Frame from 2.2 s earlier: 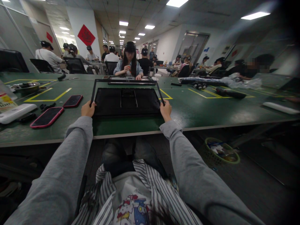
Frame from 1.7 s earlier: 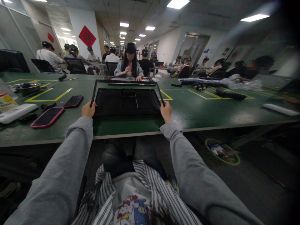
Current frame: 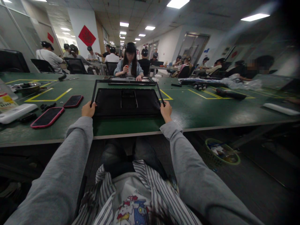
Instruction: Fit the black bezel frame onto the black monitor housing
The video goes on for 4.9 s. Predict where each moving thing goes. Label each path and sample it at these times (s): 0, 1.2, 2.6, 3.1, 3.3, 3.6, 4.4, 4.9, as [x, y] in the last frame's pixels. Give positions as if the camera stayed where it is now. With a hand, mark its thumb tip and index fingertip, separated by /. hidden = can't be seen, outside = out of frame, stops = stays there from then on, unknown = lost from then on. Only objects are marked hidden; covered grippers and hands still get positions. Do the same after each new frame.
left hand: [95, 104]/[96, 105] [95, 103]/[96, 105] [95, 104]/[96, 105] [95, 104]/[96, 105] [95, 104]/[96, 105] [95, 104]/[96, 105] [93, 102]/[95, 103] [92, 100]/[93, 99]

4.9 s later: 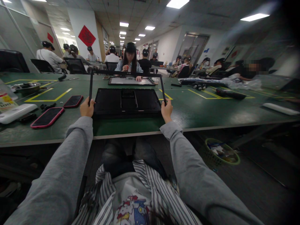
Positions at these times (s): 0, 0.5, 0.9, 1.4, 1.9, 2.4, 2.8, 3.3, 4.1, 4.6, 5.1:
left hand: [92, 100]/[93, 99] [92, 101]/[94, 100] [92, 101]/[94, 101] [93, 101]/[93, 100] [93, 101]/[94, 102] [93, 102]/[95, 104] stops

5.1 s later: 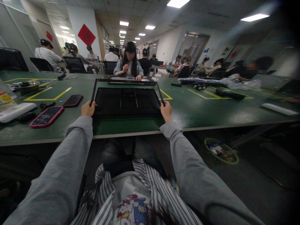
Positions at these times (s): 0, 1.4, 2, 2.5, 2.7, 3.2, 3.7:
black bezel frame: [127, 96] [127, 96] [127, 96] [127, 90] [127, 85] [127, 82] [129, 82]
left hand: [95, 103]/[96, 105] [94, 102]/[96, 104] [94, 102]/[96, 105] [91, 98]/[91, 96] [88, 97]/[84, 91] [86, 96]/[80, 91] [92, 98]/[86, 91]
right hand: [163, 104]/[163, 102] [163, 104]/[163, 101] [163, 104]/[163, 101] [165, 100]/[165, 97] [168, 98]/[168, 96] [168, 97]/[167, 95] [172, 98]/[171, 96]

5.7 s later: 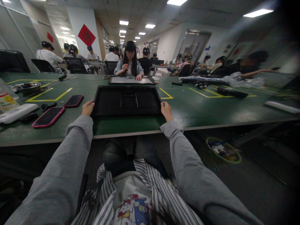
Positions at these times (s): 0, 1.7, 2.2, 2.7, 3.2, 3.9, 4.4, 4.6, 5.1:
black bezel frame: [127, 101] [152, 101] [150, 101] [138, 102] [125, 103] [125, 89] [125, 98] [125, 100] [125, 101]
black monitor housing: [127, 102] [152, 101] [150, 102] [138, 103] [125, 103] stops
left hand: [96, 104]/[94, 101] [126, 101]/[122, 96] [125, 99]/[124, 101] [110, 99]/[110, 101] [96, 105]/[93, 101] [90, 97]/[84, 90] unknown
right hand: [162, 103]/[161, 103] [130, 109]/[127, 102] [123, 112]/[121, 104] [124, 111]/[125, 105] [159, 107]/[162, 104] [165, 99]/[165, 96] [162, 102]/[161, 101] [160, 103]/[160, 102] [160, 107]/[160, 104]

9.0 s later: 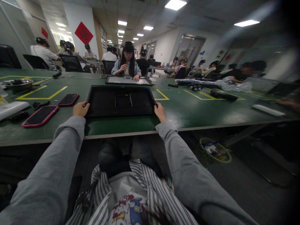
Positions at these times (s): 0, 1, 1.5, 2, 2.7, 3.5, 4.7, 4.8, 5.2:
black bezel frame: [121, 101] [120, 98] [121, 101] [120, 101] [121, 101] [121, 101] [121, 85] [120, 86] [121, 99]
right hand: [155, 106]/[155, 104] [155, 104]/[155, 102] [154, 105]/[154, 103] [155, 105]/[154, 103] [154, 105]/[154, 103] [154, 105]/[154, 103] [159, 100]/[160, 96] [159, 100]/[159, 96] [156, 104]/[155, 102]

